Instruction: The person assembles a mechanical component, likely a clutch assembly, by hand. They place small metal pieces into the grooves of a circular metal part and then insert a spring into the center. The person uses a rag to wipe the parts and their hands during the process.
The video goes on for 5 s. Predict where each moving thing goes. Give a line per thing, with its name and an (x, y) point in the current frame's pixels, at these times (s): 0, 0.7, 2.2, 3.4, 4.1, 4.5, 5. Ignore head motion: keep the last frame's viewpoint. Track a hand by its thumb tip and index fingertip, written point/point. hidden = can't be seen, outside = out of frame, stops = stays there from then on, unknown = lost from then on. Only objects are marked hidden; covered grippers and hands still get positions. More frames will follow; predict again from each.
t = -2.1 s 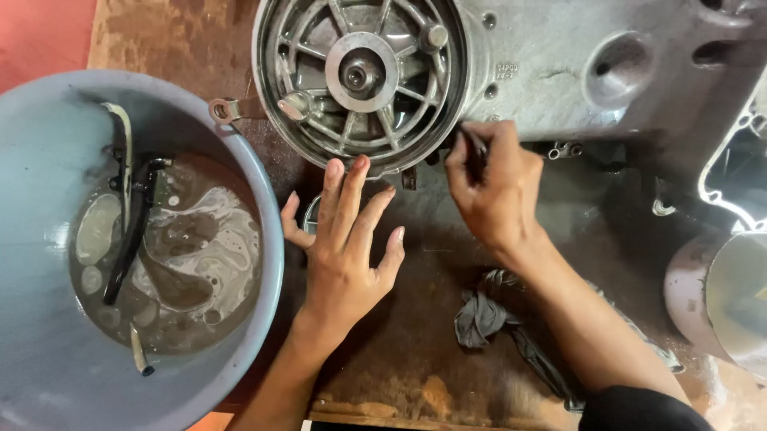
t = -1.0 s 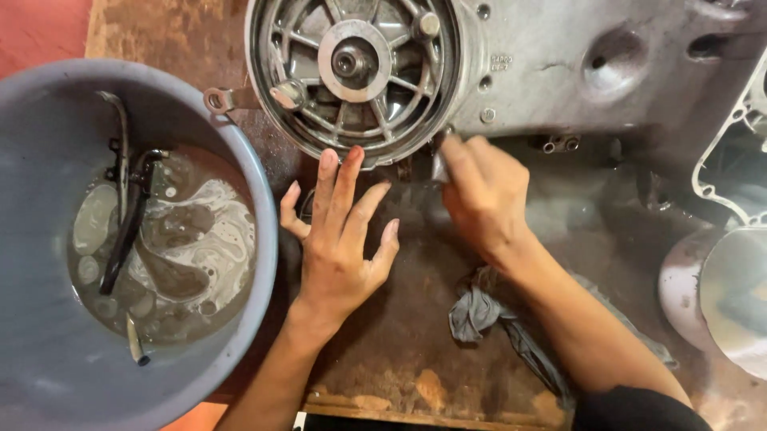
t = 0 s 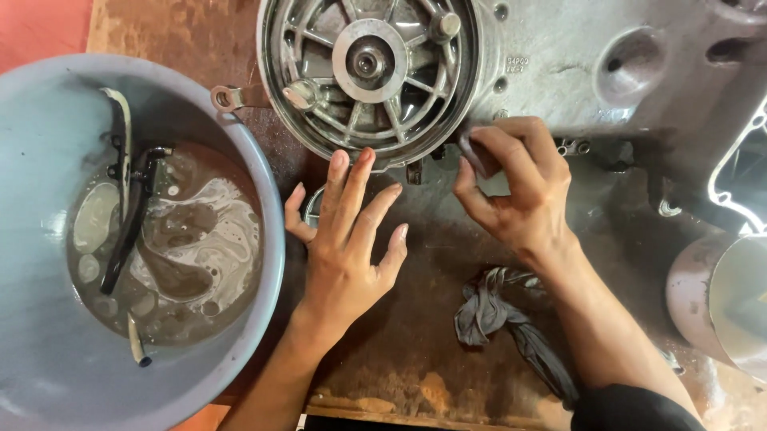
small dark piece of sandpaper: (478, 153) (430, 176) (438, 173) (423, 174) (421, 162) stops
left hand: (404, 228)/(394, 190) (400, 227)/(396, 196) (396, 221)/(388, 192) (402, 177)/(395, 170) (397, 153)/(398, 139) (394, 164)/(390, 162) (397, 159)/(396, 148)
right hand: (465, 160)/(479, 131) (441, 187)/(432, 155) (445, 185)/(433, 162) (439, 164)/(447, 161) (438, 151)/(442, 174) (434, 156)/(432, 168) (434, 151)/(437, 180)

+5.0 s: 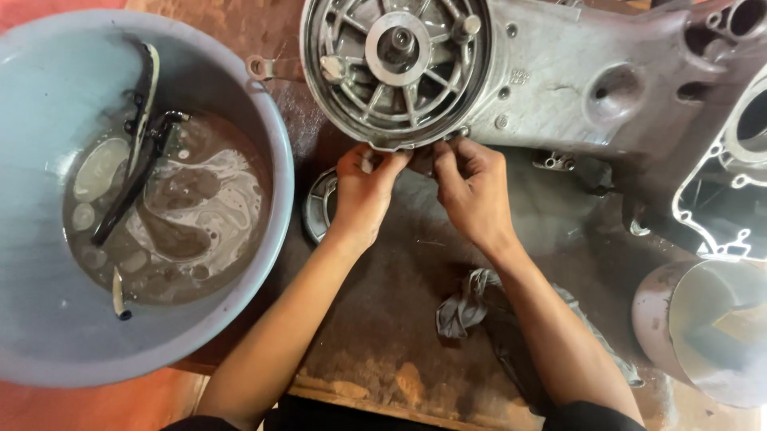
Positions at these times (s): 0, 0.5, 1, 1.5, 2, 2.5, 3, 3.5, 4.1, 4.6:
small dark piece of sandpaper: (422, 159) (422, 156) (423, 156) (420, 159) (419, 155) (446, 165) (486, 135) (425, 165) (466, 155) (433, 177)
left hand: (403, 150)/(404, 140) (404, 150)/(400, 154) (407, 148)/(399, 157) (404, 151)/(402, 149) (402, 146)/(404, 153) (422, 184)/(418, 179) (422, 184)/(431, 147) (409, 182)/(403, 162) (401, 175)/(405, 161) (408, 173)/(414, 163)
right hand: (439, 144)/(438, 173) (441, 145)/(440, 171) (441, 138)/(434, 161) (438, 148)/(437, 168) (434, 146)/(431, 167) (460, 164)/(469, 160) (486, 144)/(493, 131) (441, 176)/(434, 148) (466, 161)/(471, 137) (429, 174)/(434, 157)

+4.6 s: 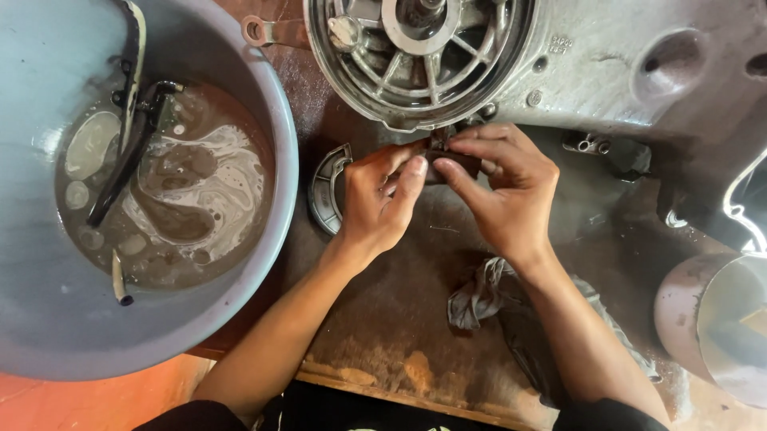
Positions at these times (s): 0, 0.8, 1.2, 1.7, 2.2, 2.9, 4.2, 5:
small dark piece of sandpaper: (448, 165) (433, 165) (437, 165) (433, 148) (436, 139) (437, 151) (437, 148) (430, 167)
left hand: (421, 161)/(426, 149) (428, 166)/(426, 181) (430, 159)/(420, 173) (432, 155)/(418, 171) (433, 152)/(415, 174) (433, 163)/(412, 184) (423, 152)/(413, 166) (424, 156)/(428, 133)
right hand: (444, 162)/(451, 143) (444, 152)/(444, 177) (449, 148)/(447, 174) (444, 140)/(437, 163) (446, 139)/(440, 162) (445, 157)/(443, 179) (455, 135)/(455, 167) (428, 175)/(438, 195)

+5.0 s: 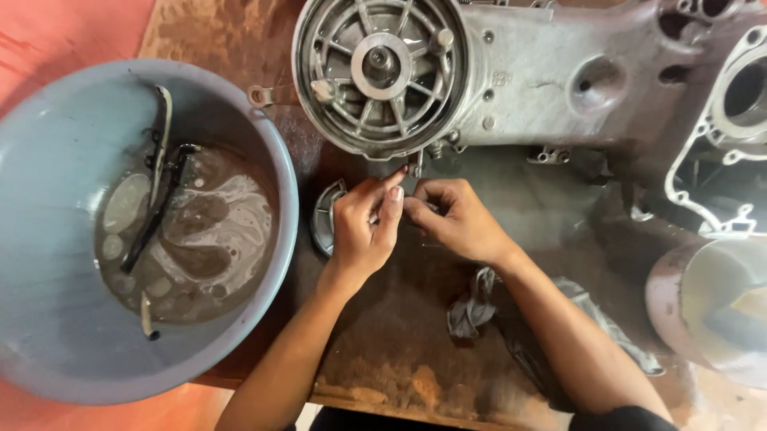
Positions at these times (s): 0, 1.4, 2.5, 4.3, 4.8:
small dark piece of sandpaper: (409, 199) (470, 147) (483, 118) (696, 304) (705, 282)
left hand: (398, 188)/(402, 170) (407, 190)/(409, 174) (406, 194)/(404, 174) (409, 202)/(402, 173) (409, 205)/(403, 175)
right hand: (406, 205)/(418, 222) (477, 144)/(487, 138) (484, 127)/(488, 104) (706, 278)/(716, 269) unknown

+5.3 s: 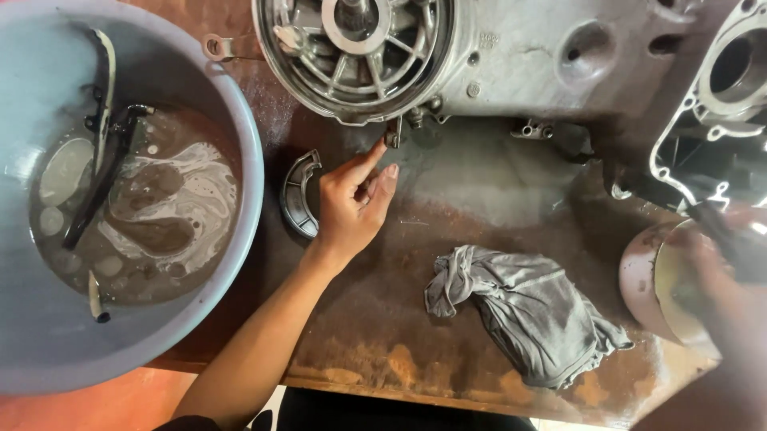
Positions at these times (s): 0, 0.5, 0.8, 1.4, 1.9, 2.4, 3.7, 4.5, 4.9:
small dark piece of sandpaper: (709, 223) (424, 118) (417, 122) (399, 149) (405, 160) (417, 146) (417, 131) stops
left hand: (395, 167)/(387, 140) (396, 167)/(386, 144) (395, 168)/(387, 141) (396, 168)/(386, 142) (397, 168)/(385, 138) (406, 158)/(408, 159) (407, 144)/(408, 131) (373, 174)/(362, 150) (376, 173)/(366, 153)
right hand: (675, 228)/(676, 207) (428, 135)/(431, 114) (426, 135)/(423, 113) (417, 160)/(412, 139) (415, 164)/(410, 147) (433, 135)/(439, 128) (419, 133)/(433, 116) (430, 123)/(422, 125) (439, 122)/(436, 124)

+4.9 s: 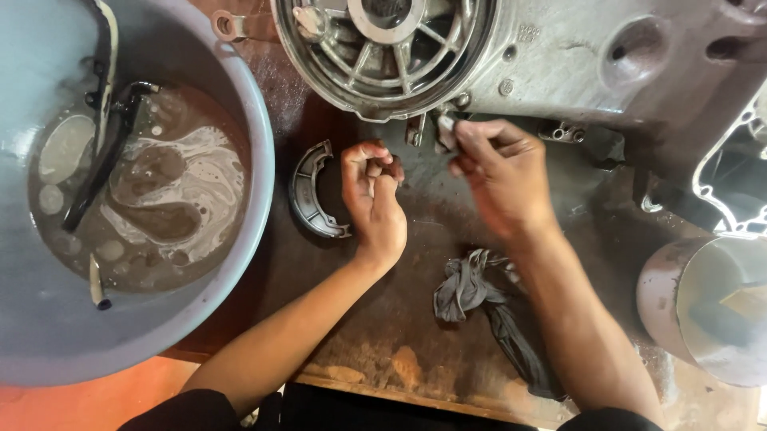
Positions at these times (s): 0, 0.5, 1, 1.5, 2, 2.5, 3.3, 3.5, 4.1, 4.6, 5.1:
small dark piece of sandpaper: (446, 133) (577, 68) (520, 56) outside outside outside outside outside outside outside outside
left hand: (391, 176)/(383, 155) (415, 151)/(402, 133) (434, 167)/(420, 133) (459, 200)/(466, 155) (431, 167)/(414, 102) (425, 162)/(417, 102) (421, 157)/(420, 104) stops
right hand: (465, 127)/(461, 128) (556, 71)/(596, 47) (514, 68)/outside outside outside (484, 2)/outside (408, 22)/outside outside outside outside outside

